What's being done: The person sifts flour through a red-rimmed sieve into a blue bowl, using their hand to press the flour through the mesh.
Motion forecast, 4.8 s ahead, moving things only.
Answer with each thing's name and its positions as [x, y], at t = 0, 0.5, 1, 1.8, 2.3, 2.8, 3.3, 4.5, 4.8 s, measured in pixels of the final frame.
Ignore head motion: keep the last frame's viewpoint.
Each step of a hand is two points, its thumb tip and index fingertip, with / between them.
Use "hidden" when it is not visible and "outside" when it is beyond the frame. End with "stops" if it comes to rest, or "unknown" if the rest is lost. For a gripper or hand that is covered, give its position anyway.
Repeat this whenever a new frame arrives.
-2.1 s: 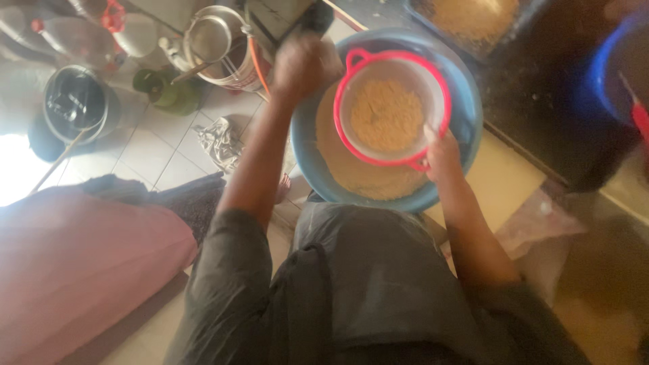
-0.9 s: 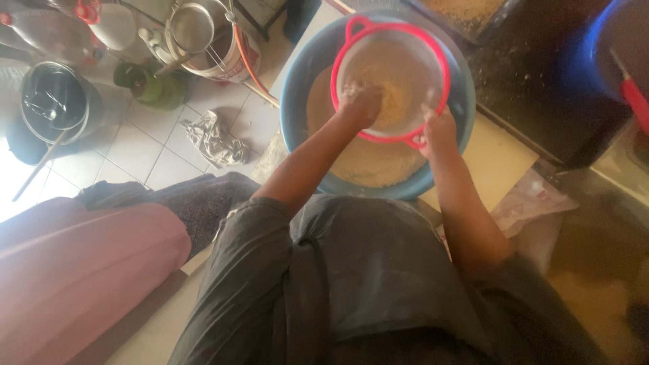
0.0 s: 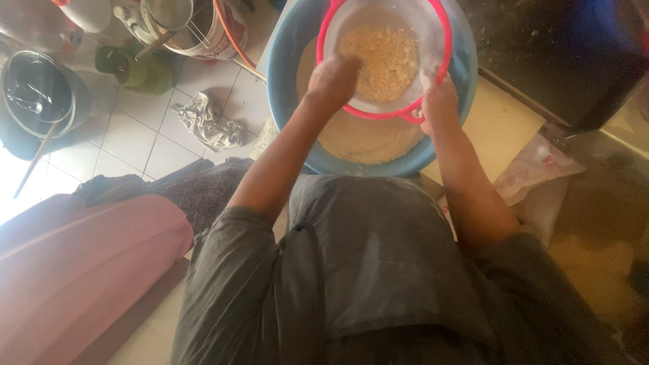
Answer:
red-rimmed mesh sieve: [384, 55] [371, 63] [371, 63] [367, 65] [368, 74] [381, 54] [386, 46] [380, 60] [375, 61]
left hand: [348, 73]/[360, 66] [365, 44]/[366, 32] [374, 64]/[383, 57] [387, 58]/[391, 56] [329, 28]/[324, 15] [367, 69]/[368, 26] [374, 79]/[380, 34] [328, 45]/[336, 37] [345, 45]/[346, 45]
right hand: [423, 75]/[425, 70] [416, 72]/[414, 68] [417, 71]/[414, 70] [412, 74]/[408, 73] [408, 87]/[409, 84] [408, 91]/[417, 78] [412, 85]/[419, 76] [418, 78]/[420, 72] [414, 77]/[415, 70]

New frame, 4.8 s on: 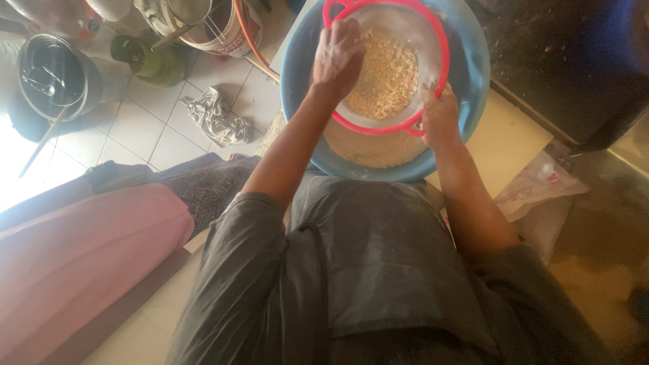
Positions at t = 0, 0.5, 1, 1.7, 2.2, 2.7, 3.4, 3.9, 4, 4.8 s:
red-rimmed mesh sieve: [385, 66] [381, 66] [395, 62] [404, 48] [400, 47] [390, 55] [379, 61] [378, 64] [380, 63] [413, 45]
left hand: [356, 49]/[357, 49] [364, 61]/[368, 59] [319, 7]/outside [319, 46]/[319, 45] [316, 45]/[323, 45] [335, 61]/[318, 38] [368, 74]/[369, 77] [374, 74]/[376, 75] [371, 74]/[374, 73] [313, 44]/[301, 42]
right hand: [423, 85]/[424, 77] [423, 88]/[425, 81] [420, 98]/[428, 87] [424, 96]/[431, 81] [428, 90]/[435, 74] [423, 89]/[426, 73] [418, 92]/[417, 73] [418, 93]/[423, 70] [419, 92]/[423, 74] [424, 94]/[432, 80]

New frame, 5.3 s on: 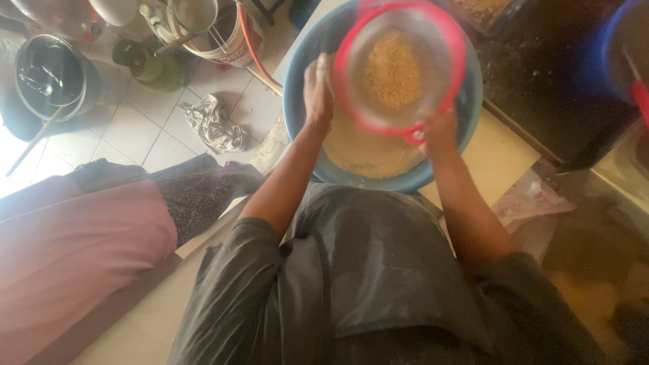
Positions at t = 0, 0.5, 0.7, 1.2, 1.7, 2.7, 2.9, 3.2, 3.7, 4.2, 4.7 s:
red-rimmed mesh sieve: [400, 69] [399, 70] [446, 52] [505, 62] [575, 74] [590, 89] [456, 90] [386, 83] [372, 97] [378, 89] [383, 81]
left hand: [325, 61]/[326, 61] [329, 58]/[335, 63] [331, 50]/[332, 50] [355, 165]/[354, 161] [345, 167]/[345, 160] [421, 107]/[423, 93] [382, 122]/[381, 113] [336, 106]/[307, 97] [342, 106]/[328, 110] [372, 93]/[373, 111] [408, 112]/[377, 75]
right hand: [422, 111]/[430, 101] [428, 113]/[435, 99] [468, 97]/[484, 70] unknown

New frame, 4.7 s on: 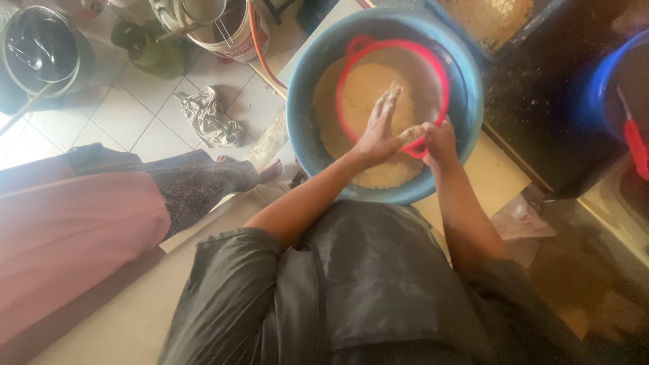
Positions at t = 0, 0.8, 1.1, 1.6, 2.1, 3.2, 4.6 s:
red-rimmed mesh sieve: [392, 96] [397, 87] [381, 99] [377, 102] [384, 109] [375, 112] [378, 101]
left hand: [415, 129]/[387, 90] [416, 131]/[412, 103] [412, 132]/[410, 107] [406, 136]/[410, 119] [399, 129]/[400, 84] [399, 119]/[413, 97] [389, 122]/[406, 108]
right hand: [416, 124]/[420, 102] [412, 124]/[419, 114] [413, 131]/[419, 114] [409, 133]/[416, 116] [416, 140]/[423, 126] [420, 125]/[421, 116] [421, 122]/[421, 116]

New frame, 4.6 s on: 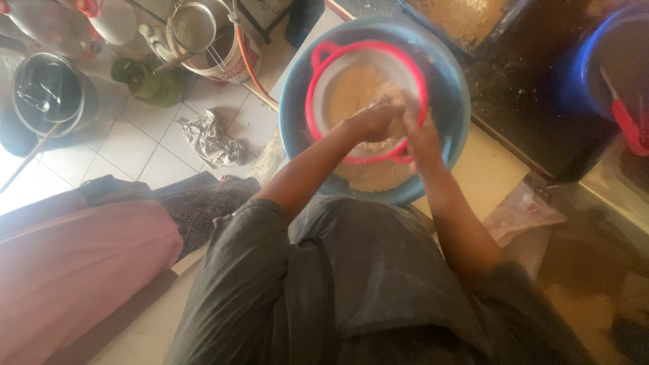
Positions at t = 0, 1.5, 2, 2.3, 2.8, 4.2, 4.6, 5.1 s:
red-rimmed mesh sieve: [366, 102] [372, 97] [379, 109] [377, 105] [363, 106] [378, 103] [388, 97] [368, 110]
left hand: [380, 122]/[396, 106] [384, 126]/[396, 115] [374, 123]/[384, 110] [376, 118]/[383, 108] [387, 130]/[389, 121] [379, 111]/[383, 100] stops
right hand: [411, 119]/[410, 113] [410, 112]/[406, 105] [418, 118]/[413, 110] [420, 115]/[414, 106] [410, 121]/[408, 118] [423, 114]/[417, 110] [426, 108]/[423, 107] [416, 114]/[412, 116]

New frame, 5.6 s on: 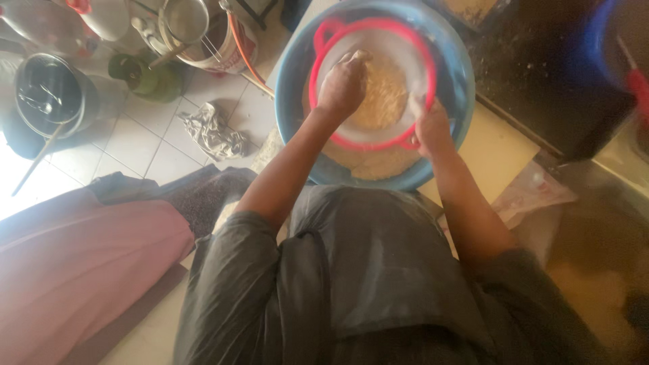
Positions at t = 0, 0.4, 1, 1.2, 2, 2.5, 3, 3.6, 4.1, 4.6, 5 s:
red-rimmed mesh sieve: [373, 85] [387, 71] [371, 84] [391, 75] [368, 80] [382, 78] [379, 79] [376, 78] [377, 83] [374, 83] [411, 45]
left hand: [363, 74]/[369, 61] [387, 112]/[387, 60] [382, 109]/[391, 100] [376, 110]/[386, 103] [376, 105]/[384, 99] [364, 86]/[356, 61] [321, 70]/[321, 69] [320, 66]/[322, 65] [314, 70]/[314, 70] [309, 70]/[315, 70] [310, 61]/[314, 57]
right hand: [417, 100]/[416, 97] [423, 110]/[427, 98] [414, 104]/[417, 95] [425, 100]/[426, 96] [412, 101]/[412, 101] [423, 103]/[425, 97] [418, 109]/[419, 94] [410, 107]/[410, 92] [413, 113]/[414, 96] [413, 111]/[415, 91] [435, 92]/[452, 54]

